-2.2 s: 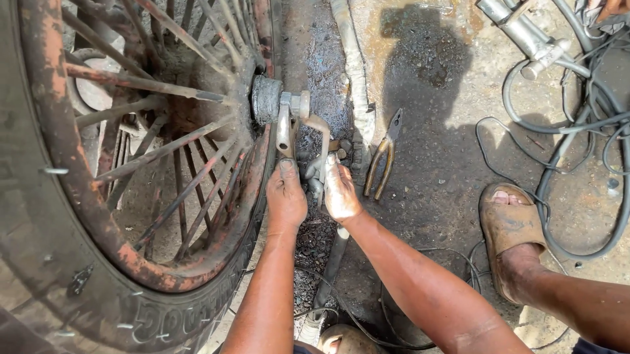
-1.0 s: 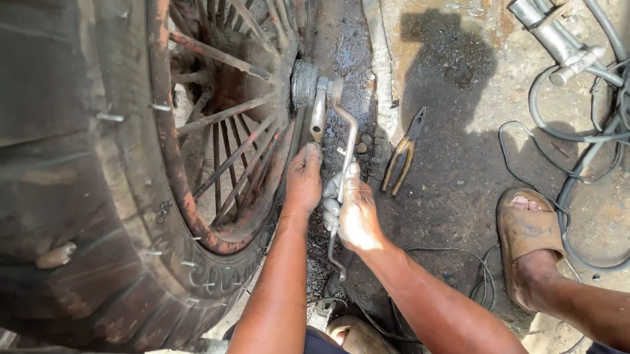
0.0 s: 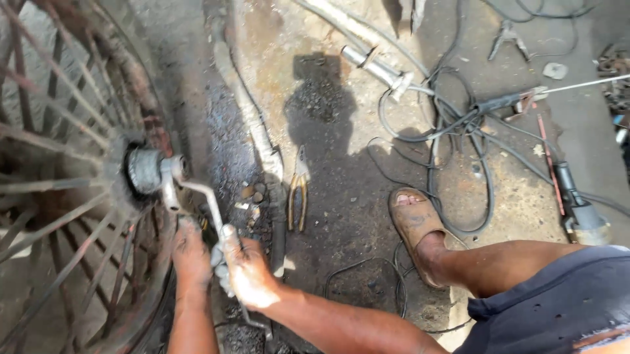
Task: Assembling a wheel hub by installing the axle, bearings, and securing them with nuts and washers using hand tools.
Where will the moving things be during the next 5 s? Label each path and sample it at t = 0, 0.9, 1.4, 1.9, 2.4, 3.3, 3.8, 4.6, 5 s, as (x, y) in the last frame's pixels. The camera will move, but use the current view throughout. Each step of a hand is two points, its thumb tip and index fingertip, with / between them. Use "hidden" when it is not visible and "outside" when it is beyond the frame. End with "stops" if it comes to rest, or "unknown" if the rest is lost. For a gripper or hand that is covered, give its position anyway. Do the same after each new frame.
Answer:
adjustable wrench with green and yellow grip: (179, 214) (179, 207) (180, 213) (185, 214) (193, 218) (177, 263) (172, 261) (173, 258) (177, 258)
silver offset ring wrench: (220, 234) (223, 242) (229, 243) (362, 105) (317, 171) (250, 230) (239, 229) (235, 215) (237, 207)
left hand: (185, 219)/(205, 221) (187, 214)/(209, 231) (183, 220)/(202, 236) (188, 226)/(203, 222) (185, 222)/(208, 218) (186, 279)/(170, 246) (180, 277)/(168, 241) (179, 273)/(169, 238) (179, 269)/(172, 237)
right hand: (229, 232)/(219, 259) (236, 231)/(218, 261) (243, 239)/(228, 263) (365, 88)/(367, 90) (316, 149)/(311, 154) (252, 241)/(237, 243) (245, 237)/(227, 242) (241, 231)/(228, 225) (239, 217)/(226, 210)

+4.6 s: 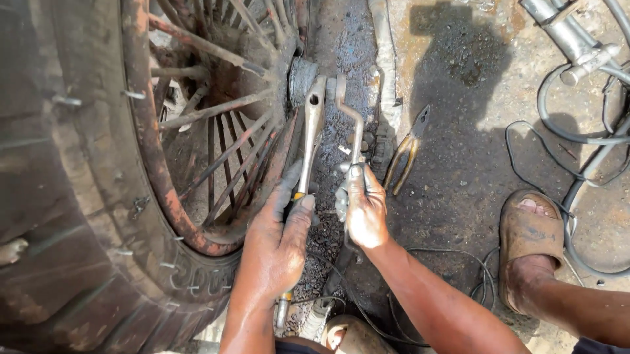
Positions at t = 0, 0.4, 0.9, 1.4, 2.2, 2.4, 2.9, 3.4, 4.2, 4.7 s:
adjustable wrench with green and yellow grip: (303, 185) (305, 186) (306, 176) (305, 179) (310, 174) (312, 175) (308, 176) (309, 172) stops
silver offset ring wrench: (354, 162) (353, 155) (351, 161) (349, 173) (346, 189) (347, 193) (342, 208) (339, 216) (341, 220) (360, 192)
left hand: (308, 201)/(302, 164) (308, 198)/(302, 164) (311, 204)/(294, 173) (322, 220)/(311, 197) (321, 206)/(309, 187) (322, 204)/(310, 186) (317, 210)/(299, 183) (307, 205)/(301, 180) (308, 200)/(301, 176) (303, 200)/(302, 179)
right hand: (355, 181)/(343, 170) (352, 165)/(341, 155) (351, 184)/(337, 206) (345, 207)/(339, 220) (348, 212)/(326, 243) (351, 214)/(326, 246) (349, 226)/(324, 261) (344, 243)/(333, 283) (351, 249)/(332, 286) (357, 214)/(338, 218)

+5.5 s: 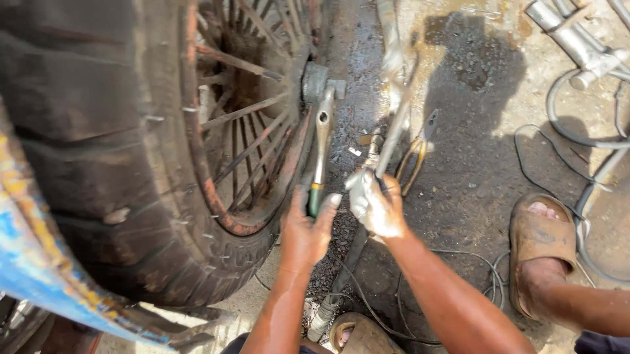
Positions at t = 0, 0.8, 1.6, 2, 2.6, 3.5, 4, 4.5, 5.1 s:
adjustable wrench with green and yellow grip: (319, 167) (365, 230) (357, 291) (356, 300) (363, 192) (318, 176) (317, 173) (317, 168) (325, 164)
silver offset ring wrench: (386, 155) (378, 186) (349, 273) (347, 292) (385, 194) (388, 158) (362, 162) (353, 161) (356, 161)
rusty spoked wheel with black tire: (212, 98) (212, 98) (218, 106) (232, 101) (215, 94) stops
left hand: (335, 203)/(318, 185) (334, 244)/(357, 230) (346, 304)/(346, 266) (340, 327)/(346, 287) (365, 246)/(366, 227) (326, 203)/(324, 198) (324, 195)/(310, 180) (317, 187)/(313, 180) (326, 183)/(327, 174)
right hand: (372, 170)/(350, 185) (384, 150)/(374, 142) (245, 125)/(228, 112) outside (384, 185)/(368, 195) (394, 161)/(377, 167) (368, 167)/(350, 170) (355, 166)/(340, 175) (358, 166)/(342, 180)

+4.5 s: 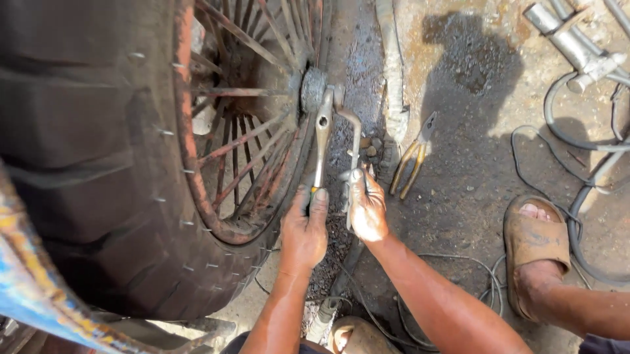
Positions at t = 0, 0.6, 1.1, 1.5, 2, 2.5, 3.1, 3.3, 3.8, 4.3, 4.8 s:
adjustable wrench with green and yellow grip: (319, 175) (327, 171) (328, 167) (330, 164) (329, 158) (329, 150) (317, 222) (312, 224) (313, 213) (285, 299) (305, 299)
silver offset ring wrench: (354, 167) (357, 167) (358, 169) (358, 171) (356, 174) (356, 174) (353, 183) (358, 185) (332, 225) (318, 278) (332, 284)
rusty spoked wheel with black tire: (212, 106) (212, 106) (212, 106) (212, 106) (212, 106) (212, 106) (212, 106) (212, 106) (212, 106) (223, 99) (211, 104)
left hand: (319, 194)/(314, 186) (327, 191)/(328, 180) (332, 177)/(329, 165) (334, 173)/(331, 160) (333, 170)/(333, 158) (334, 162)/(331, 149) (323, 232)/(318, 212) (341, 245)/(329, 234) (345, 233)/(325, 231) (328, 271)/(234, 261) (349, 287)/(302, 262)
right hand: (356, 173)/(341, 181) (359, 172)/(343, 185) (361, 177)/(344, 191) (362, 181)/(342, 197) (361, 181)/(342, 198) (361, 182)/(342, 200) (362, 186)/(345, 195) (366, 190)/(347, 205) (358, 236)/(347, 236) (236, 112)/(221, 102) (245, 41)/(233, 33)

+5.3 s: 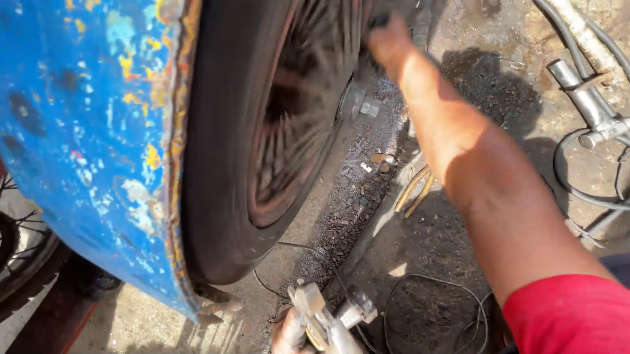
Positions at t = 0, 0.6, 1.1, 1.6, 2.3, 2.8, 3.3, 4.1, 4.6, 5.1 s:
adjustable wrench with green and yellow grip: (320, 326) (377, 327) (410, 332) outside (471, 340) (460, 334) (450, 336) (419, 297) (390, 278) (356, 276)
silver offset ring wrench: (345, 320) (414, 314) hidden hidden hidden hidden hidden (461, 287) outside (472, 312)
rusty spoked wheel with black tire: (276, 98) (266, 100) hidden hidden (262, 102) (254, 107) (253, 110) (268, 102) (293, 118) (293, 118)
left hand: (310, 317)/(308, 310) (391, 343)/(378, 322) (415, 353)/(389, 343) outside outside/(428, 344) outside/(431, 313) outside/(428, 307) (431, 327)/(428, 299) (426, 330)/(425, 302) (374, 293)/(359, 294)
right hand: (365, 40)/(364, 22) (321, 197)/(320, 202) unknown

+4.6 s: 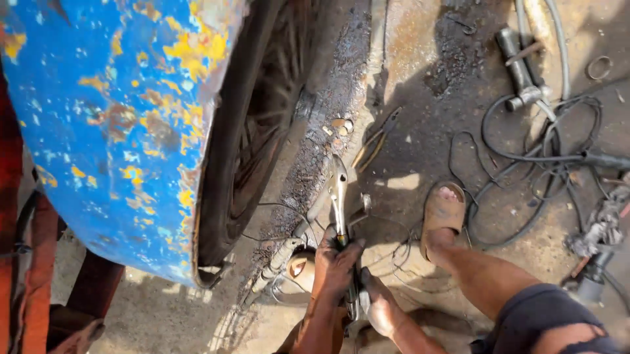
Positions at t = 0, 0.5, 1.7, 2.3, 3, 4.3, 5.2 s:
adjustable wrench with green and yellow grip: (341, 226) (314, 234) (270, 308) (263, 347) (295, 292) (293, 160) (295, 156)
silver offset ring wrench: (356, 275) (385, 251) (304, 334) outside (309, 255) (337, 184) (323, 161)
rusty spoked wheel with black tire: (261, 108) (261, 108) (261, 108) (240, 109) (264, 78) stops
left hand: (361, 258)/(363, 240) (323, 246)/(316, 242) (301, 328)/(287, 305) (249, 351)/outside (321, 316)/(305, 303) (293, 175)/(291, 177) (294, 165)/(296, 170)
right hand: (364, 271)/(342, 272) (391, 267)/(384, 266) (329, 223)/(318, 215) (231, 150)/(226, 145) (317, 202)/(299, 198) (345, 179)/(331, 188) (328, 162)/(302, 165)

